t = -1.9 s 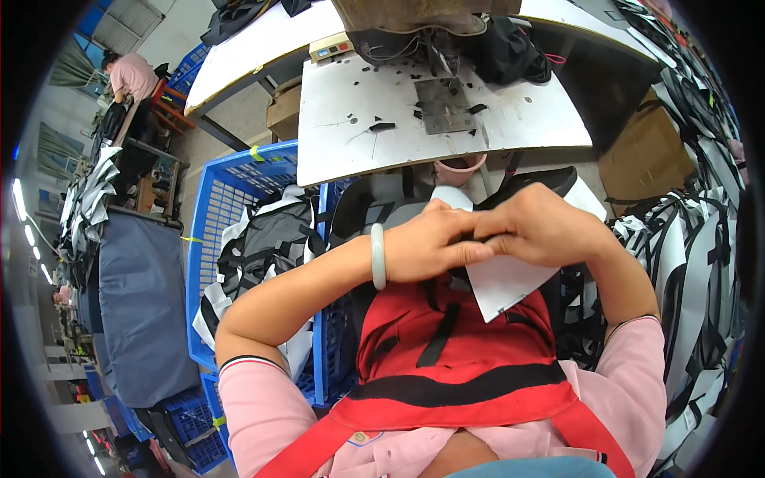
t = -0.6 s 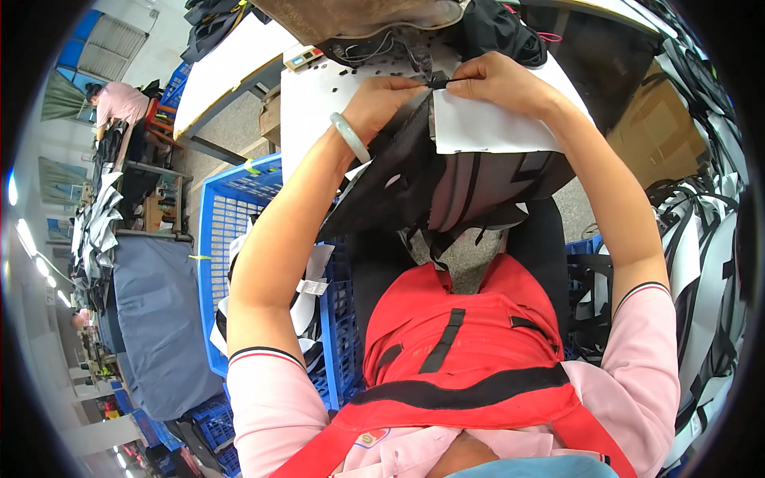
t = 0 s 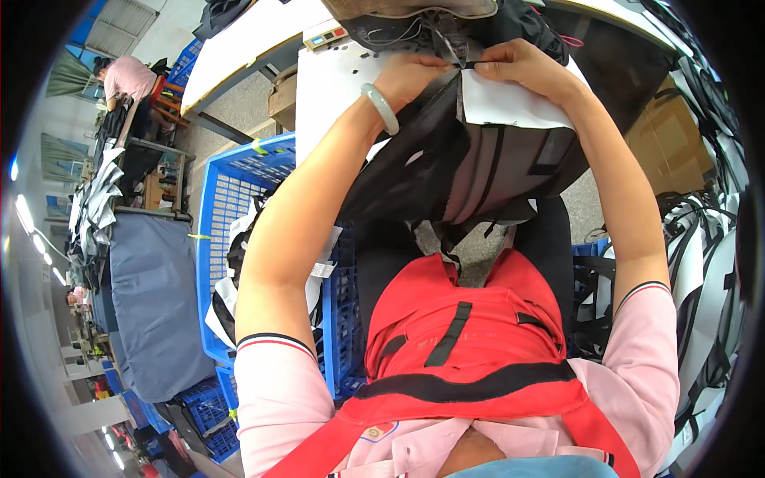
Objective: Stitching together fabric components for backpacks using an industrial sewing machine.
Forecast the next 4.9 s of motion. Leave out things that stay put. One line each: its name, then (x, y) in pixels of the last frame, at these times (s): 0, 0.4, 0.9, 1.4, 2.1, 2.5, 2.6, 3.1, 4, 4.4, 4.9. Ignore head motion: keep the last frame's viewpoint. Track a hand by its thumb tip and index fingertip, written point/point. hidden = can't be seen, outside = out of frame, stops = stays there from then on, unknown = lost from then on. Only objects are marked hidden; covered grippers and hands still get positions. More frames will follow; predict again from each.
gray and white backpack panel with black straps: (484, 155) (499, 158) (458, 270) (453, 257) (516, 288) (494, 238) (501, 242) (542, 260) (536, 158) (530, 157) (545, 234)
gray and white backpack panel with black straps: (233, 275) (233, 275) (233, 275) (274, 263) (297, 361) (338, 327) (345, 313) (396, 323) (404, 173) (401, 173) (470, 287)
left hand: (450, 71)/(451, 69) (446, 72)/(452, 73) (416, 228)/(417, 212) (329, 216)/(327, 208) (459, 272)/(461, 258) (476, 313)/(483, 302) (470, 311)/(474, 300) (472, 196)/(476, 189) (448, 79)/(451, 80) (439, 66)/(443, 65) (489, 241)/(482, 218)
right hand: (478, 73)/(478, 70) (506, 67)/(509, 71) (520, 239)/(508, 233) (506, 273)/(503, 243) (535, 301)/(535, 285) (510, 300)/(508, 293) (499, 296)/(498, 289) (544, 227)/(552, 215) (515, 89)/(522, 91) (521, 78)/(524, 80) (526, 209)/(531, 206)

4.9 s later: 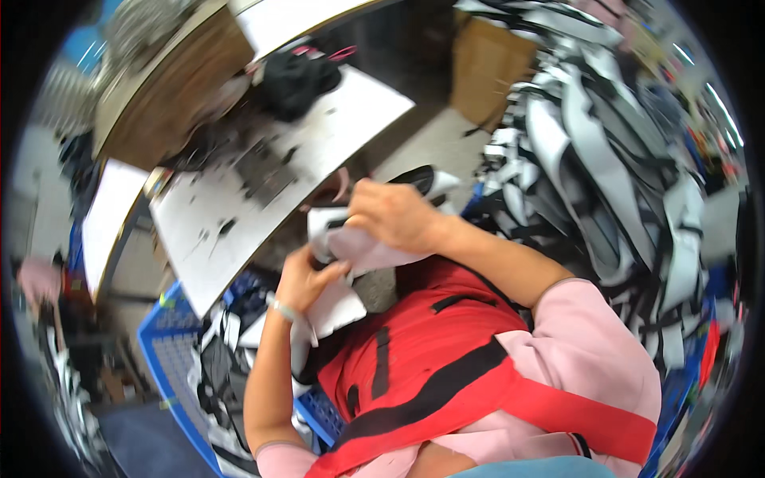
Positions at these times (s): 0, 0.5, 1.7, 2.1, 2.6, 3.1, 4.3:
gray and white backpack panel with black straps: (382, 227) (403, 257) (674, 245) (699, 312) hidden hidden hidden
gray and white backpack panel with black straps: (325, 313) (337, 353) (326, 322) (326, 321) (286, 353) (269, 364) (252, 395)
left hand: (351, 265)/(340, 251) (342, 281)/(330, 248) (335, 256)/(338, 257) (335, 255)/(339, 257) (324, 255)/(329, 259) (245, 337)/(242, 331) (395, 308)/(393, 299)
right hand: (354, 221)/(360, 216) (406, 256)/(402, 239) (692, 252)/(695, 247) (620, 188)/(612, 166) (351, 326)/(333, 322) (353, 297)/(347, 294) (352, 327)/(335, 324)

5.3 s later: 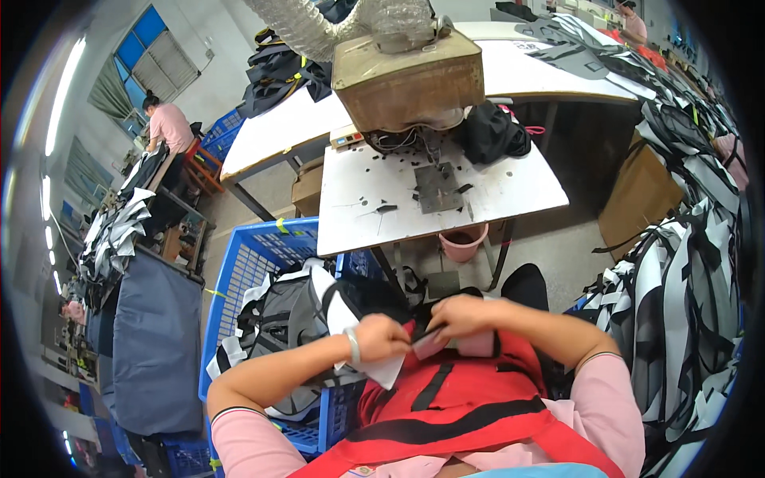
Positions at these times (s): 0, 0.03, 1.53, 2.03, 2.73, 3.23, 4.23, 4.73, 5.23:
gray and white backpack panel with black straps: (371, 313) (369, 302) (459, 231) (458, 238) (401, 305) (425, 302) (491, 276) (484, 249) (483, 241)
gray and white backpack panel with black straps: (277, 323) (277, 323) (277, 323) (277, 323) (277, 323) (287, 332) (368, 281) (382, 247) (390, 238)
left hand: (407, 353)/(405, 345) (408, 345)/(407, 337) (432, 171)/(432, 174) (432, 175)/(429, 175) (332, 341)/(326, 344) (317, 318)/(321, 313) (442, 240)/(444, 240) (439, 187)/(438, 187) (433, 178)/(433, 177)
right hand: (440, 345)/(430, 334) (441, 339)/(432, 329) (462, 174)/(460, 176) (486, 168)/(487, 161) unknown

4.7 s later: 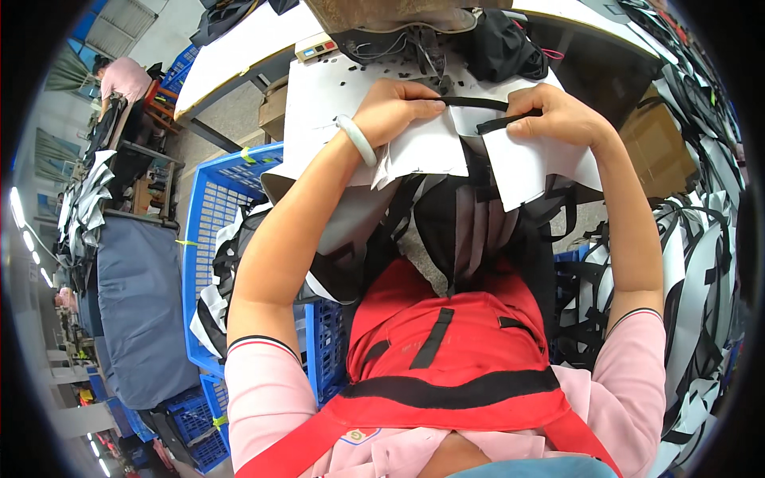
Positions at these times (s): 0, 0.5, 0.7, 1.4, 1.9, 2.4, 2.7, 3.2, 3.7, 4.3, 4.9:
gray and white backpack panel with black straps: (496, 191) (493, 178) (493, 178) (494, 174) (516, 229) (692, 284) hidden (708, 396) (715, 377) (714, 382) (700, 393)
gray and white backpack panel with black straps: (365, 197) (374, 178) (368, 182) (374, 175) (482, 293) (365, 277) (370, 270) (383, 278) (392, 279) (388, 285) (379, 295)
left hand: (441, 107)/(438, 106) (430, 95)/(430, 92) (432, 93)/(429, 89) (429, 82)/(428, 78) (398, 214)/(399, 207) (418, 249)/(415, 245) (416, 240)/(412, 238) (412, 238)/(406, 234) (415, 240)/(408, 234) (417, 242)/(411, 236) (422, 244)/(416, 237)
right hand: (514, 134)/(520, 128) (507, 115)/(510, 109) (503, 108)/(502, 107) (503, 94)/(499, 83) (515, 247)/(514, 236) unknown

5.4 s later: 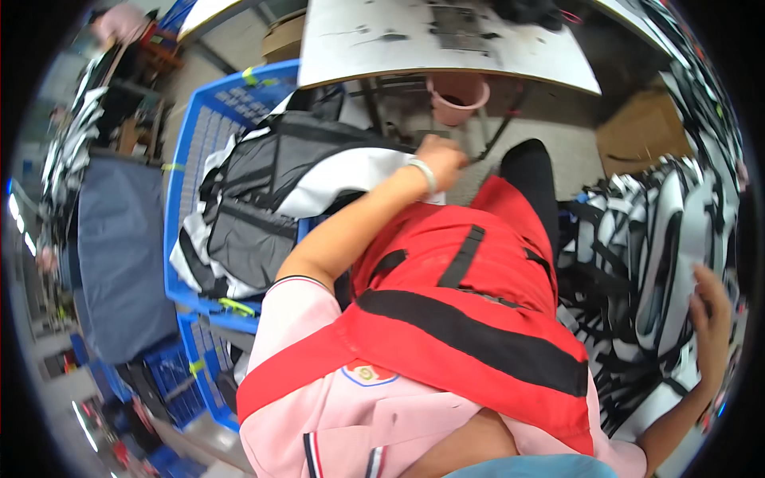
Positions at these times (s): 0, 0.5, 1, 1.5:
gray and white backpack panel with black straps: (317, 167) (318, 174) (353, 162) (353, 158)
left hand: (457, 174)/(462, 164) (269, 172)/(251, 168) (333, 194)/(341, 189) (438, 227)/(444, 221)
right hand: (698, 304)/(703, 276) (448, 206)/(406, 196) (453, 127)/(431, 126) (379, 148)/(385, 132)

